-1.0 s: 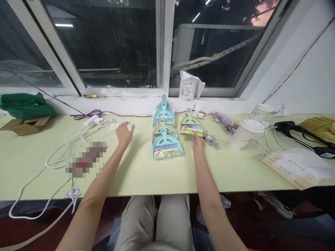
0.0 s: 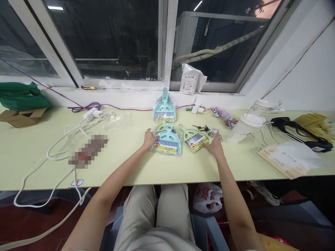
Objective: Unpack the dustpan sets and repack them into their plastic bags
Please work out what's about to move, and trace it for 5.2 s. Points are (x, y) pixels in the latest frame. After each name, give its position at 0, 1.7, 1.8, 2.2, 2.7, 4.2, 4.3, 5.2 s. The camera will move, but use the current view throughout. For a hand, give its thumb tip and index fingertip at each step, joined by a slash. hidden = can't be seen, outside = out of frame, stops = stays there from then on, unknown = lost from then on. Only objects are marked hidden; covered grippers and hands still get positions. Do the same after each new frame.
green dustpan: (193, 138) (198, 139) (198, 139) (198, 139) (198, 139) (160, 133) (152, 131) (145, 137)
green brush with grey bristles: (194, 139) (198, 138) (198, 138) (198, 138) (198, 138) (159, 136) (152, 134) (177, 146)
yellow label card of green set: (199, 144) (204, 143) (204, 143) (204, 143) (204, 143) (169, 141) (175, 137) (185, 137)
blue dustpan: (169, 142) (164, 118) (165, 118) (163, 107) (165, 107) (165, 112) stops
blue brush: (169, 143) (163, 118) (163, 118) (162, 107) (164, 109) (165, 114) stops
yellow label card of blue set: (166, 149) (165, 126) (165, 126) (163, 114) (164, 115) (165, 119) stops
clear plastic bag of blue set: (169, 141) (164, 118) (164, 118) (163, 106) (165, 107) (165, 111) stops
bagged green dustpan set: (161, 132) (160, 108) (161, 108) (161, 97) (163, 97) hidden hidden hidden
stack of bagged blue-green dustpan sets: (165, 109) (165, 109) (165, 109) (164, 99) (164, 99) (165, 103) stops
left hand: (159, 137)/(154, 131) (158, 117)/(155, 117) (158, 117)/(155, 116) (159, 110)/(152, 105) (158, 108)/(150, 106) (154, 130)/(153, 127) (143, 126)/(144, 124) (133, 131)/(135, 128)
right hand: (202, 141)/(214, 134) (169, 118)/(175, 109) (169, 119)/(174, 110) (168, 112)/(174, 105) (170, 111)/(175, 104) (169, 135)/(170, 125) (175, 132)/(175, 124) (170, 135)/(173, 136)

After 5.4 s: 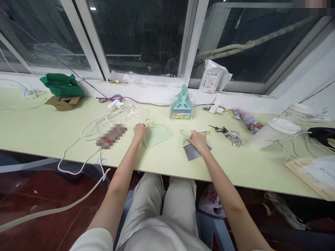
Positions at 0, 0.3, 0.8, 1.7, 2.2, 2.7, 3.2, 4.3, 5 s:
green dustpan: (158, 135) (157, 134) (170, 134) (172, 135) (171, 124) (166, 122) (171, 123) (172, 129) (174, 125)
green brush with grey bristles: (192, 148) (189, 145) (171, 137) (174, 137) (173, 125) (168, 122) (173, 123) (172, 128) (174, 125)
yellow label card of green set: (202, 132) (202, 132) (202, 132) (202, 132) (201, 131) (174, 121) (177, 121) (178, 129) (182, 125)
clear plastic bag of green set: (136, 113) (136, 113) (136, 113) (136, 113) (136, 113) (136, 113) (136, 113) (147, 119) (164, 117)
left hand: (148, 127)/(146, 127) (148, 129)/(148, 130) (167, 124)/(168, 129) (164, 129)/(165, 124) (170, 122)/(167, 119) (166, 121)/(164, 120) (173, 128)/(169, 119) (148, 125)/(148, 122) (167, 124)/(168, 121)
right hand: (188, 139)/(191, 140) (185, 136)/(187, 135) (169, 127)/(172, 128) (168, 131)/(169, 129) (200, 133)/(202, 130) (174, 125)/(175, 121) (176, 125)/(179, 123) (176, 131)/(178, 128) (176, 128)/(179, 127)

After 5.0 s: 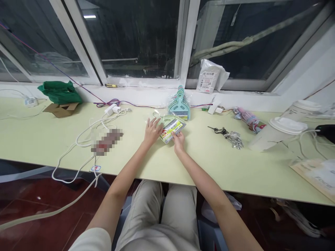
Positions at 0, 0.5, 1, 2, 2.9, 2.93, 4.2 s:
green dustpan: (170, 128) (177, 122) (178, 121) (158, 131) (162, 129) (162, 128) (150, 97)
green brush with grey bristles: (171, 128) (178, 122) (179, 121) (158, 132) (162, 130) (162, 129) (149, 99)
yellow label card of green set: (172, 130) (178, 125) (179, 124) (158, 135) (162, 133) (162, 132) (149, 102)
clear plastic bag of green set: (160, 120) (173, 121) (176, 121) (158, 130) (162, 128) (162, 128) (150, 97)
left hand: (163, 128)/(163, 124) (173, 126)/(173, 124) (173, 127)/(175, 125) (153, 134)/(156, 133) (153, 134)/(148, 125) (154, 136)/(147, 124) (145, 103)/(140, 98)
right hand: (172, 131)/(175, 130) (178, 128)/(180, 128) (179, 128)/(181, 127) (169, 133)/(169, 133) (170, 134)/(171, 130) (169, 133)/(171, 130) (155, 103)/(159, 96)

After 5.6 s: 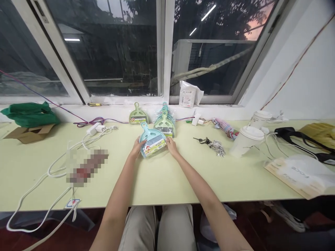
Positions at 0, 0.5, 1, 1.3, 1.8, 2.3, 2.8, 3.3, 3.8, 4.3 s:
blue dustpan: (152, 140) (141, 139) (143, 138) (148, 140) (158, 140) (160, 143) (160, 146) (162, 147) (164, 142) (158, 146)
blue brush: (153, 141) (143, 140) (144, 137) (150, 140) (159, 140) (161, 143) (161, 147) (164, 147) (164, 142) (160, 149)
yellow label card of blue set: (155, 147) (145, 145) (147, 142) (152, 144) (164, 144) (164, 149) (165, 151) (167, 151) (167, 146) (193, 139)
clear plastic bag of blue set: (152, 140) (141, 139) (143, 138) (148, 140) (158, 140) (158, 142) (150, 143) (131, 143) (120, 144) (120, 144)
left hand: (147, 139)/(145, 136) (135, 139)/(132, 138) (138, 137)/(136, 136) (143, 139)/(141, 138) (153, 143)/(151, 138) (150, 141)/(153, 141) (141, 137)/(137, 134) (132, 132)/(128, 130) (155, 139)/(156, 139) (151, 142)/(151, 141)
right hand: (167, 139)/(164, 138) (166, 130)/(161, 125) (168, 129)/(165, 125) (163, 131)/(161, 129) (165, 146)/(168, 146) (165, 147)/(169, 146) (166, 148)/(168, 145) (170, 148)/(171, 145) (169, 146)/(171, 146) (182, 138)/(181, 143)

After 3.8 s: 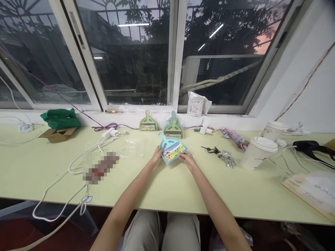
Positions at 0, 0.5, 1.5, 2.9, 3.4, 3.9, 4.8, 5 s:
blue dustpan: (172, 149) (166, 152) (160, 159) (168, 153) (161, 149) stops
blue brush: (172, 149) (168, 155) (192, 168) (169, 157) (163, 150) stops
yellow label card of blue set: (175, 153) (201, 147) (202, 147) (202, 147) (184, 152) (182, 157) (163, 153) (163, 154)
left hand: (164, 145)/(164, 145) (160, 147)/(160, 147) (149, 154)/(148, 154) (166, 151)/(164, 147) (160, 150)/(155, 147) unknown
right hand: (177, 153)/(178, 153) (190, 146)/(189, 150) (188, 160)/(191, 160) (172, 146)/(171, 145) (197, 159)/(189, 158) (183, 156)/(182, 154) (163, 156)/(163, 149) (164, 156)/(165, 150)

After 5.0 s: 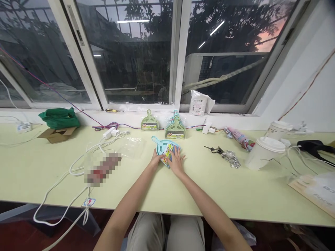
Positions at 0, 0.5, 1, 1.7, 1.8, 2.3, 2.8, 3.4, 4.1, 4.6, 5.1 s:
blue dustpan: (166, 151) (169, 150) (173, 149) (168, 157) (169, 156) (169, 155) (172, 148) (177, 146) (178, 141) stops
blue brush: (168, 151) (171, 151) (175, 150) (171, 158) (171, 157) (171, 155) (173, 149) (178, 148) (180, 144) (182, 143) (183, 143)
yellow label card of blue set: (167, 154) (170, 155) (173, 152) (170, 159) (170, 158) (169, 157) (173, 151) (177, 149) (180, 146) (181, 145) (185, 145)
clear plastic bag of blue set: (132, 147) (132, 147) (134, 146) (143, 148) (145, 148) (151, 146) (161, 143) (170, 143) (174, 140) (177, 138) (178, 139)
left hand: (166, 155)/(161, 148) (168, 155)/(163, 146) (141, 153)/(141, 151) (144, 154)/(145, 154) (146, 152)/(147, 151) (157, 149)/(159, 148) (160, 144)/(158, 143) (169, 149)/(172, 147) (172, 148)/(177, 148) (176, 144)/(174, 142) (179, 149)/(183, 144)
right hand: (168, 156)/(168, 150) (172, 153)/(174, 151) (175, 153)/(177, 150) (172, 159)/(173, 156) (171, 158)/(173, 155) (171, 156)/(173, 154) (175, 153)/(177, 151) (180, 150)/(180, 149) (182, 147)/(184, 145) (181, 148)/(183, 145) (184, 149)/(185, 146)

